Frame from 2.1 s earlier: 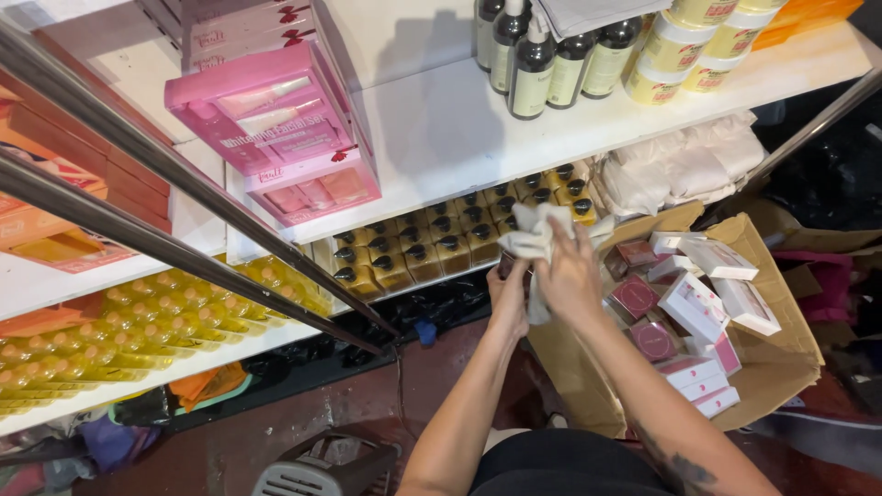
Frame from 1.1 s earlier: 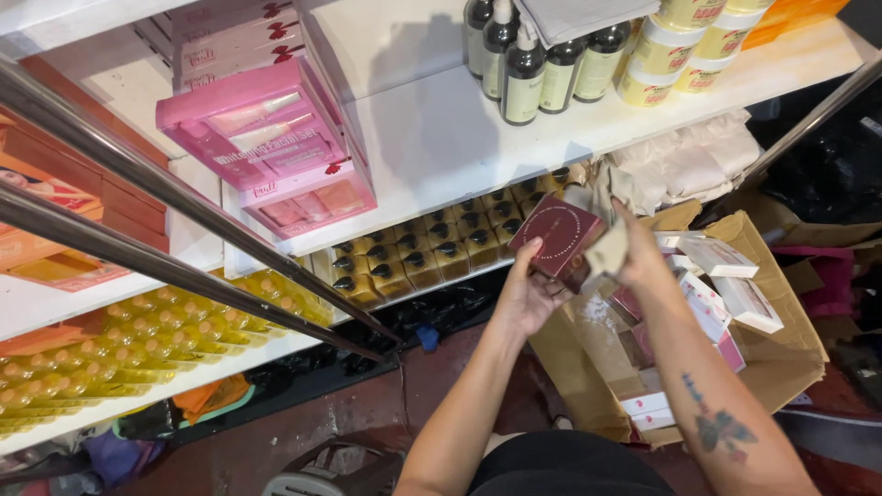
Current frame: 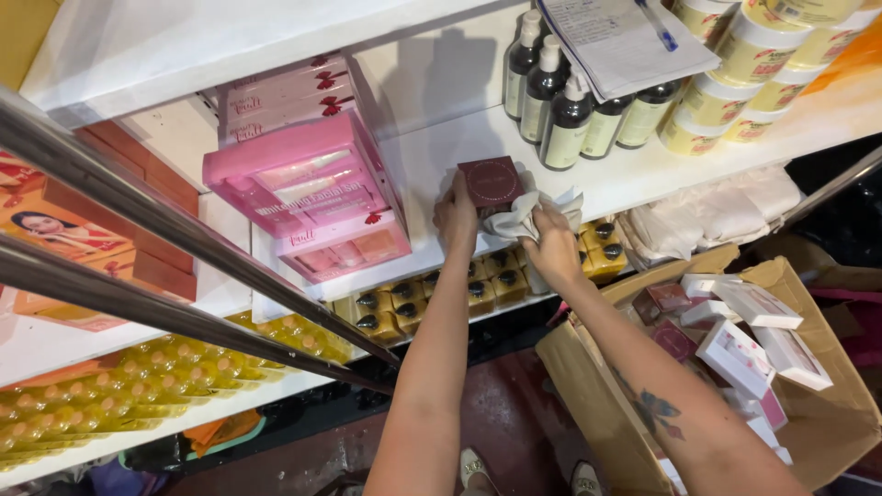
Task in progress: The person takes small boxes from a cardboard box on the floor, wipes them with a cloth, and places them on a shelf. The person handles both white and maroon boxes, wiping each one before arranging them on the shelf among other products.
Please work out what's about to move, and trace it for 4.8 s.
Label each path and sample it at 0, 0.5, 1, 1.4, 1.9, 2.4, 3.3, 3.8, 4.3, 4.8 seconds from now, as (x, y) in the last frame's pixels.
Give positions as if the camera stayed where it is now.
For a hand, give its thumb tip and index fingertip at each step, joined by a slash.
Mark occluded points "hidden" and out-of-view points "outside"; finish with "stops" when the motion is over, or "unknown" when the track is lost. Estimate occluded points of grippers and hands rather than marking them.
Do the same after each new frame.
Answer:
off-white cloth: (531, 218) (529, 180) (518, 163) (504, 153) (508, 139) (531, 147) (651, 300) (692, 312) (688, 311) (684, 309)
small maroon box: (489, 185) (485, 147) (482, 128) (472, 118) (477, 102) (536, 170) stops
small maroon box: (670, 340) (670, 340) (670, 340) (670, 340) (670, 340) (670, 340) (670, 340) (670, 340) (652, 301) (657, 301)
left hand: (466, 171)/(464, 188) (487, 178)/(472, 166) (486, 161)/(453, 137) (475, 152)/(442, 116) (481, 133)/(449, 109) (487, 146)/(465, 127) (582, 272)/(560, 242) (633, 320)/(650, 293) (641, 313)/(667, 294) (655, 322)/(653, 282)
right hand: (527, 239)/(536, 205) (518, 195)/(529, 168) (508, 189)/(516, 158) (498, 184)/(499, 148) (498, 165)/(499, 136) (507, 181)/(512, 148) (644, 325)/(652, 292) (678, 339)/(689, 310) (666, 338)/(681, 310) (676, 328)/(691, 308)

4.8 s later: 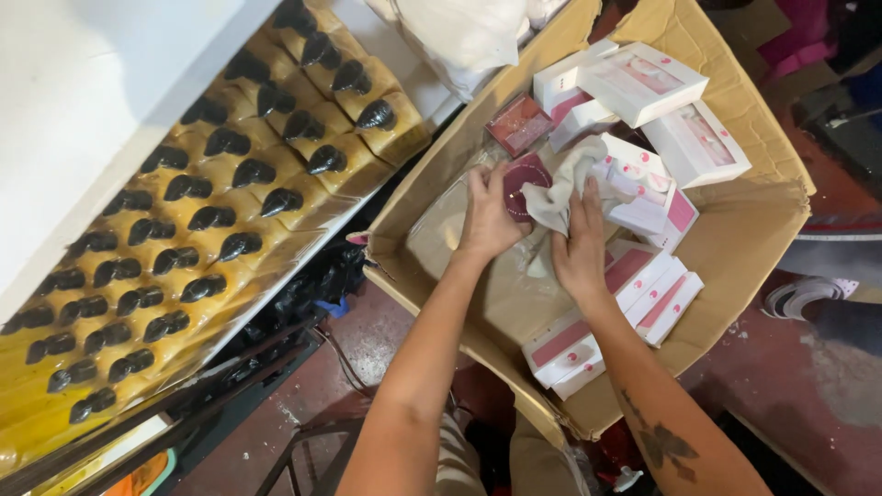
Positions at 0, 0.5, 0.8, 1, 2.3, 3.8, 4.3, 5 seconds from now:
off-white cloth: (565, 190) (491, 163) (540, 191) (461, 250) (468, 346) (476, 366) (436, 431) (300, 480)
small maroon box: (525, 186) (505, 223) (489, 253) (477, 268) (389, 381) (426, 454) (370, 482) outside
left hand: (530, 225)/(505, 160) (506, 227)/(438, 168) (512, 285)/(427, 209) (472, 261)/(404, 206) (379, 420)/(297, 344) (341, 443)/(425, 386) (282, 468)/(376, 405) (452, 437)/(364, 396)
right hand: (560, 228)/(574, 186) (489, 215)/(495, 170) (533, 192)/(555, 164) (449, 309)/(459, 257) (435, 315)/(406, 307) (437, 377)/(446, 349) (402, 436)/(404, 379) outside/(311, 438)

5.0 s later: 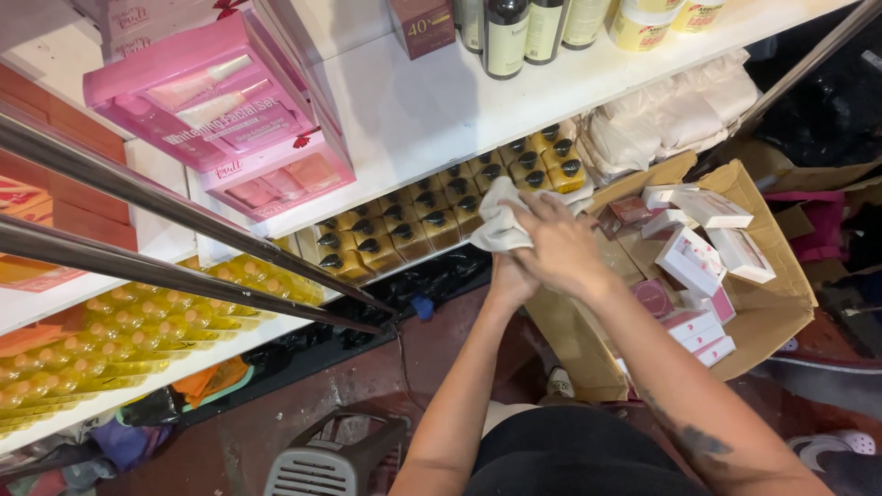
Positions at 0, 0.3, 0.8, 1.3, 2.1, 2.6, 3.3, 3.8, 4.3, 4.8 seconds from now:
off-white cloth: (504, 220) (539, 222) (594, 256) (591, 236) (543, 217) (519, 224) (566, 218) (549, 187) (492, 157) (481, 133)
small maroon box: (525, 246) (522, 248) (545, 240) (543, 239) (521, 234) (520, 224) (518, 212) (477, 164) (456, 125) (432, 91)
left hand: (561, 258)/(532, 209) (568, 262)/(491, 197) (566, 272)/(517, 187) (557, 245)/(474, 209) (569, 270)/(485, 205) (538, 245)/(478, 201) (506, 208)/(484, 201) (458, 159)/(439, 159) (423, 100)/(427, 106) (439, 125)/(407, 104)
right hand: (516, 238)/(516, 204) (531, 205)/(542, 210) (582, 229)/(564, 235) (589, 214)/(584, 202) (536, 190)/(538, 204) (501, 272)/(503, 224) (565, 191)/(560, 191) (555, 176)/(559, 155) (503, 179)/(501, 133) (489, 131)/(487, 108)

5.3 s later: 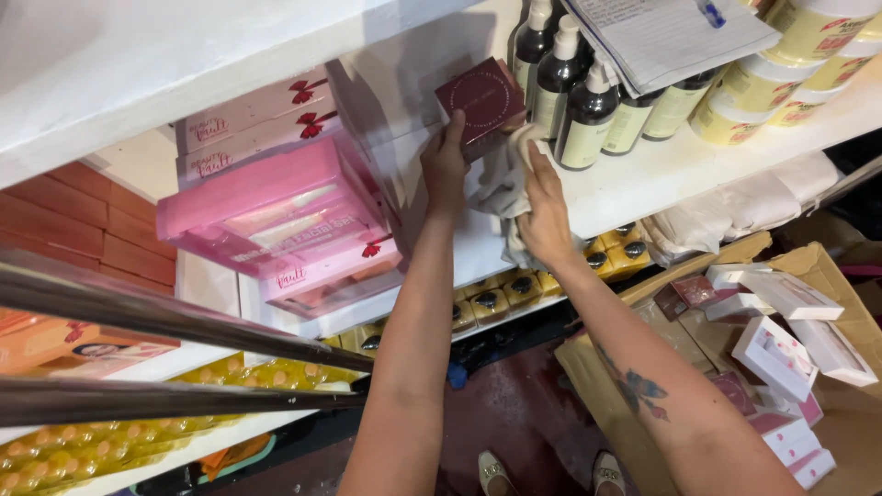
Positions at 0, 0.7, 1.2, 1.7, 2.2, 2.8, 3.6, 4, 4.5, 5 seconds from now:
off-white cloth: (507, 186) (506, 135) (505, 126) (506, 130) (547, 242) (702, 341) (678, 314) (679, 305) (695, 313) (687, 307)
small maroon box: (482, 106) (485, 67) (488, 64) (492, 85) stops
small maroon box: (685, 295) (685, 295) (685, 295) (685, 295) (685, 295) (685, 295) (685, 295) (674, 278) (676, 298) (675, 307)
left hand: (456, 114)/(467, 128) (474, 125)/(447, 107) (471, 119)/(462, 101) (475, 120)/(460, 97) (543, 233)/(527, 214) (672, 326)/(664, 291) (653, 302)/(661, 277) (650, 294)/(653, 272) (669, 312)/(634, 295) (654, 318)/(632, 306)
right hand: (519, 194)/(519, 153) (512, 167)/(497, 113) (517, 161)/(494, 112) (514, 169)/(501, 119) (573, 285)/(560, 249) (722, 374)/(732, 333) (691, 338)/(693, 302) (692, 330)/(696, 295) (704, 324)/(713, 298) (707, 312)/(708, 298)

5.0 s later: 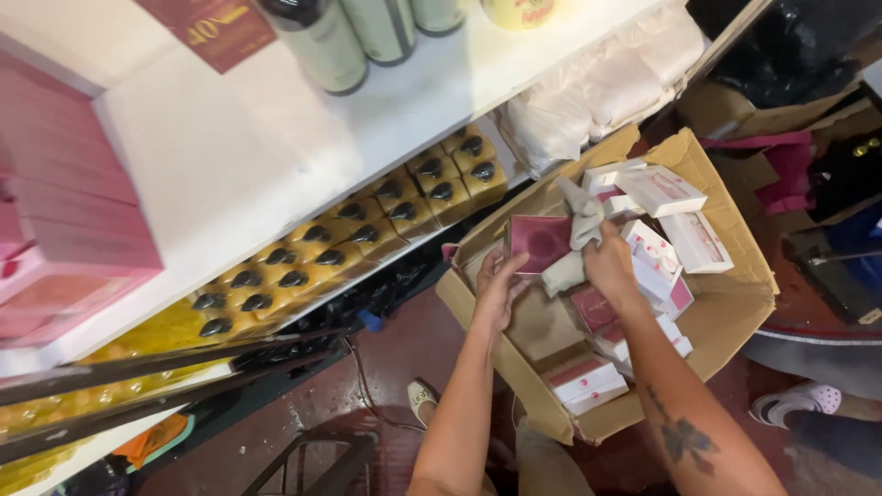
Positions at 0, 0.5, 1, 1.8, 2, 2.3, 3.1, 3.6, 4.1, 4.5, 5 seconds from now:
off-white cloth: (576, 234) (498, 248) (542, 342) (518, 333) (518, 333) (518, 333) (518, 333) (518, 333) (518, 333) (518, 333) (496, 322)
small maroon box: (539, 244) (512, 279) (486, 313) (484, 313) (496, 298) (503, 282) (525, 264) (528, 298) (528, 298) (509, 299) (487, 289)
large open cardboard box: (609, 282) (609, 282) (609, 282) (609, 282) (609, 282) (609, 282) (597, 284) (611, 299) (598, 306) (565, 290) (565, 290)
left hand: (523, 259)/(508, 245) (500, 255)/(493, 234) (504, 294)/(488, 284) (501, 304)/(479, 291) (510, 299)/(484, 283) (512, 293)/(478, 272) (537, 286)/(513, 246) (504, 251)/(503, 243) (475, 259)/(472, 251) (505, 289)/(501, 255) (490, 307)/(473, 267)
right hand: (590, 240)/(592, 222) (510, 281)/(503, 232) (548, 319)/(560, 329) (571, 338)/(592, 318) (641, 348)/(674, 334) (619, 337)/(652, 315) (662, 363)/(673, 354) (663, 381)/(679, 367) (641, 381)/(659, 377) (610, 366)/(653, 352) (485, 357)/(478, 322)

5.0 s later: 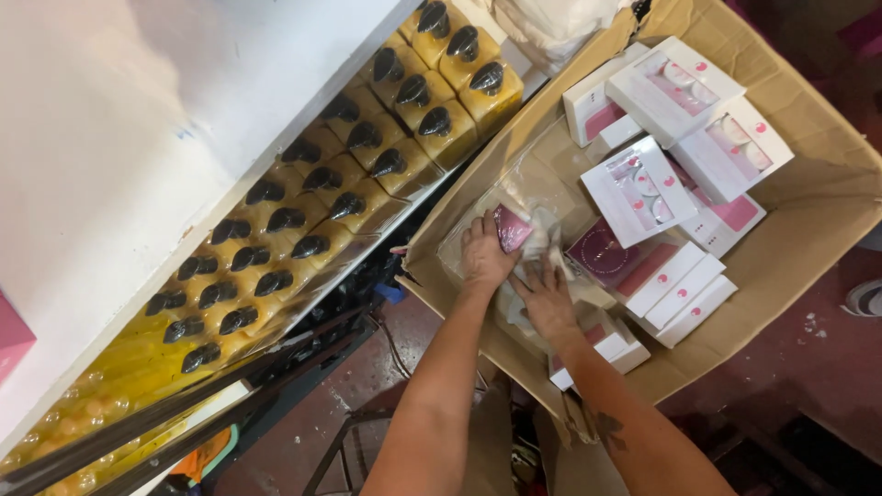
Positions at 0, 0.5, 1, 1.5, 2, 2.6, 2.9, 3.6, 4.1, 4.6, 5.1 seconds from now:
off-white cloth: (531, 269) (555, 238) (513, 172) (459, 230) (576, 231) (452, 388) (434, 349) outside outside outside outside
small maroon box: (511, 229) (493, 183) (440, 259) (318, 432) hidden hidden hidden hidden hidden hidden hidden
left hand: (519, 251)/(488, 209) (520, 186)/(487, 174) (510, 170)/(505, 154) (488, 189)/(492, 165) (489, 251)/(458, 217) (485, 338)/(420, 251) (415, 406)/(332, 310) (145, 277)/outside (120, 230)/(32, 192) (90, 188)/outside outside
right hand: (523, 309)/(507, 271) (586, 237)/(592, 228) (543, 180)/(545, 147) (485, 215)/(502, 170) (613, 167)/(593, 163) (513, 243)/(500, 204) (479, 235)/(490, 202) (105, 271)/(131, 212) (107, 217)/(93, 152) (126, 218)/(30, 132) outside

